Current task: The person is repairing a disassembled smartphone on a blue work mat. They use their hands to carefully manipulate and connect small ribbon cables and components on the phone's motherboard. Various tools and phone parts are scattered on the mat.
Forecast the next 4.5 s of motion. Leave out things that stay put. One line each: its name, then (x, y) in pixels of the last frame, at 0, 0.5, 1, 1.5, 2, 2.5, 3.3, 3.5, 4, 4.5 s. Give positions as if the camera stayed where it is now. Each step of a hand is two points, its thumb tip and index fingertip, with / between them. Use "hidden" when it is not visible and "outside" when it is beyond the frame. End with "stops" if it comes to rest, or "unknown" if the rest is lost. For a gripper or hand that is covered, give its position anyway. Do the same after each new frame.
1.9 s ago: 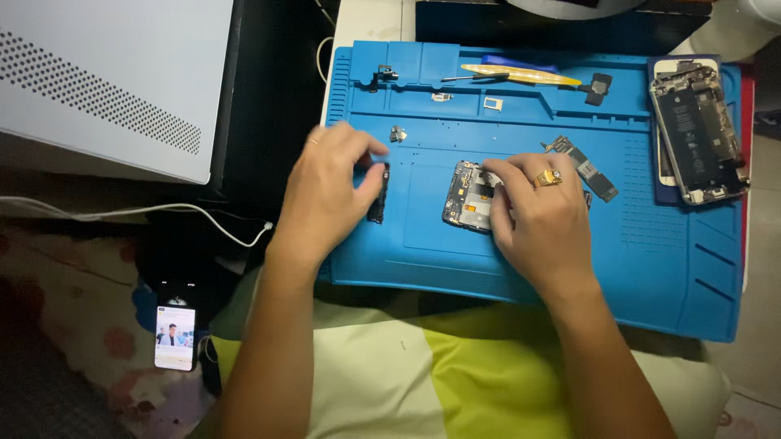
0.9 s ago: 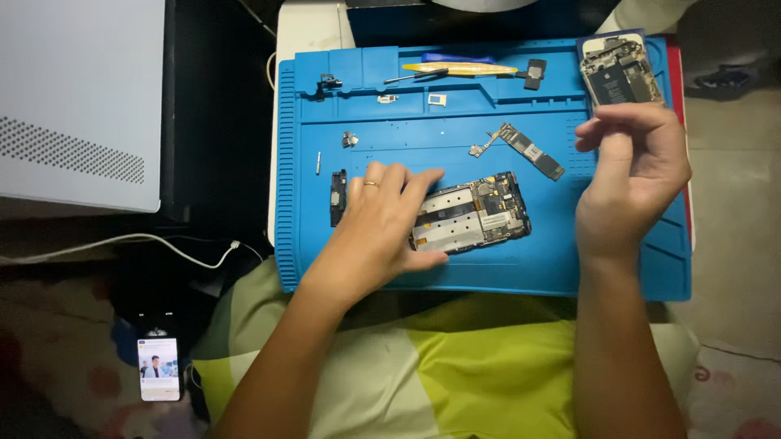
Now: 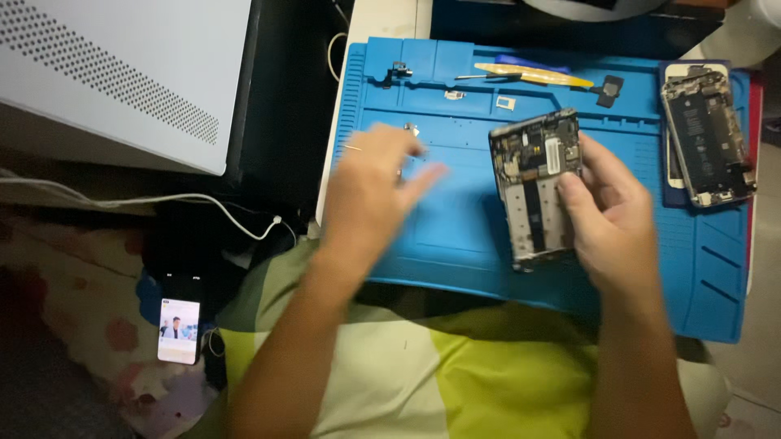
opened smartphone chassis with motherboard: (538, 189) (525, 230) (528, 225) (528, 225) (528, 225) (528, 225) (519, 219) stops
left hand: (443, 171)/(420, 155) (365, 151)/(374, 132) (359, 153)/(367, 146) (376, 159)/(382, 140) (378, 148)/(379, 149) (502, 203)/(483, 200) (486, 162)/(487, 156) (482, 161)/(482, 157) (474, 169)/(474, 165) (469, 164)/(477, 173)
right hand: (564, 179)/(566, 131) (540, 204)/(525, 176) (497, 241)/(511, 239) (421, 348)/(416, 352) (384, 345)/(419, 350) (498, 189)/(492, 187) (471, 245)/(514, 175) (471, 242)/(502, 183) (472, 241)/(490, 178) (472, 239)/(489, 178)

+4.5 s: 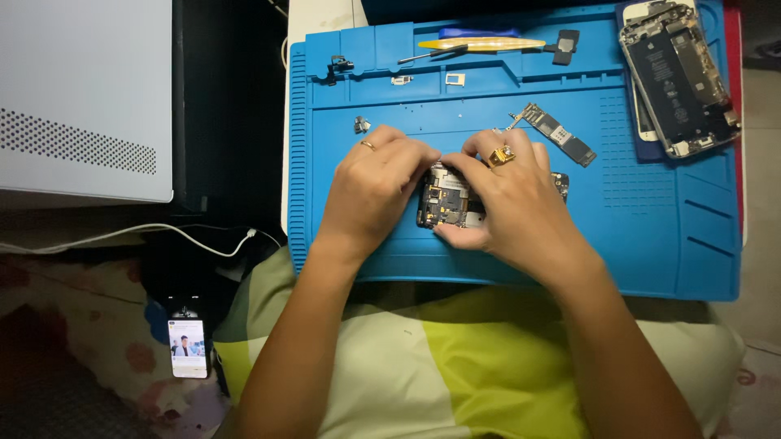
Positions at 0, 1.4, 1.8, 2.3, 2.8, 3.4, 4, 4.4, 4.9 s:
left hand: (417, 153)/(427, 162) (422, 161)/(425, 167) (426, 158)/(430, 161) stops

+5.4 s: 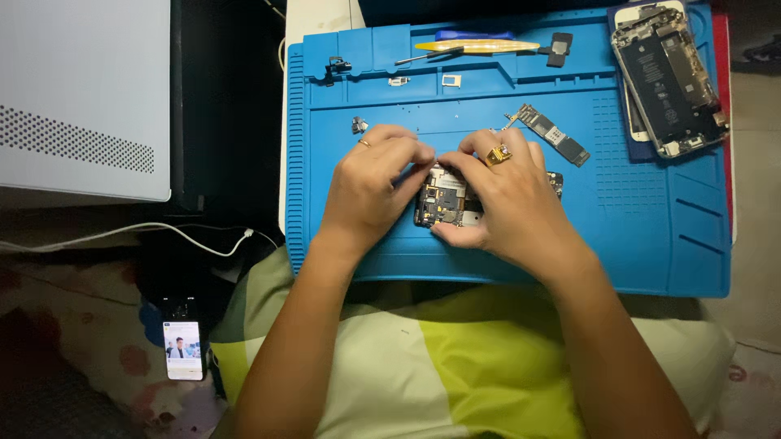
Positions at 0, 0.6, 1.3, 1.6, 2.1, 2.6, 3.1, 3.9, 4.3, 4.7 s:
small silver screwdriver bit: (398, 182) (400, 180) hidden hidden hidden hidden hidden hidden hidden (381, 140)
left hand: (427, 163)/(422, 164) (430, 160)/(416, 166) (426, 161)/(423, 160) (425, 161)/(423, 159) (426, 163)/(429, 157) (427, 157)/(417, 162) (422, 163)/(422, 162) (424, 157)/(419, 156) (439, 171)/(432, 172) (375, 131)/(378, 130)
right hand: (437, 227)/(443, 164) (437, 226)/(443, 165) (438, 227)/(445, 163) (437, 227)/(443, 162) (437, 226)/(442, 162) (437, 228)/(445, 164) (437, 228)/(445, 163) (438, 226)/(445, 163) (442, 182)/(448, 175) (452, 170)/(453, 175)

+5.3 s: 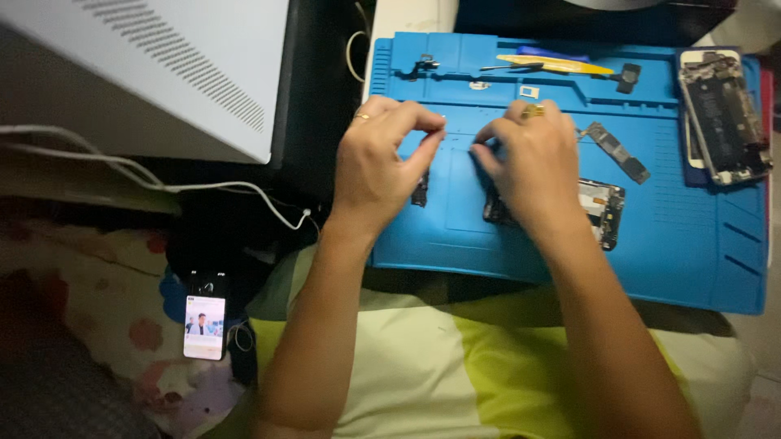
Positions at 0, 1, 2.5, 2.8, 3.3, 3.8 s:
opened smartphone chassis with motherboard: (567, 210) (563, 194) stops
left hand: (440, 132)/(440, 128) (497, 171)/(497, 168) (488, 182)/(495, 174) (487, 187)/(494, 178) (494, 180)/(497, 179) (489, 187)/(499, 174)
right hand: (480, 145)/(485, 143) (500, 235)/(527, 164) stops

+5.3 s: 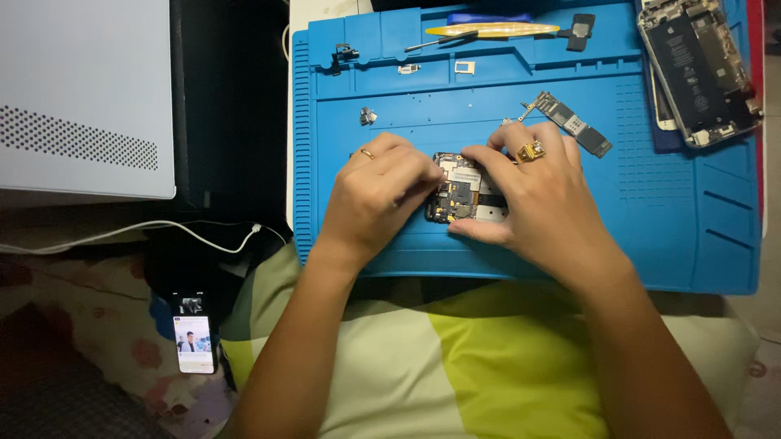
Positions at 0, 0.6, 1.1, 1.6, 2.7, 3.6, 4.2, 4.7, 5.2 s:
right hand: (453, 230)/(469, 156) (452, 231)/(469, 155) (453, 232)/(468, 155) (452, 231)/(469, 155) (452, 232)/(468, 156) (452, 232)/(468, 156) (457, 185)/(458, 174) (465, 180)/(460, 170) (452, 182)/(451, 168)

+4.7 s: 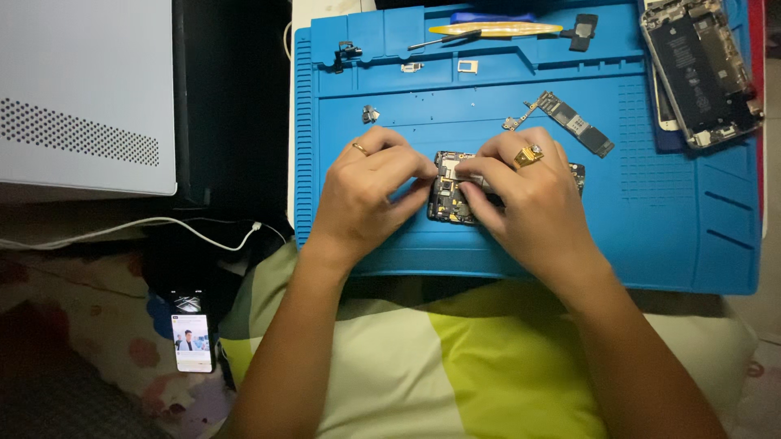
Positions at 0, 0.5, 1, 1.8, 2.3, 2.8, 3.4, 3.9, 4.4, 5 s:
opened smartphone chassis with motherboard: (495, 191) (495, 191) (495, 191) (495, 191) (495, 191) (478, 199) (503, 188) stops
small silver screwdriver bit: hidden hidden hidden (413, 164) (370, 152) hidden hidden (403, 197) (405, 207) (409, 209)
left hand: (428, 180)/(425, 177) (429, 179)/(428, 178) (428, 181)/(424, 180) (408, 166)/(410, 161) (363, 148)/(365, 153) (395, 185)/(398, 174) (419, 176)/(426, 167) (434, 187)/(437, 180) (431, 192)/(435, 185) (436, 190)/(442, 188)
right hand: (467, 180)/(462, 169) (453, 182)/(453, 168) (457, 176)/(455, 166) (453, 172)/(460, 175) (419, 139)/(423, 139) (459, 225)/(471, 157) stops

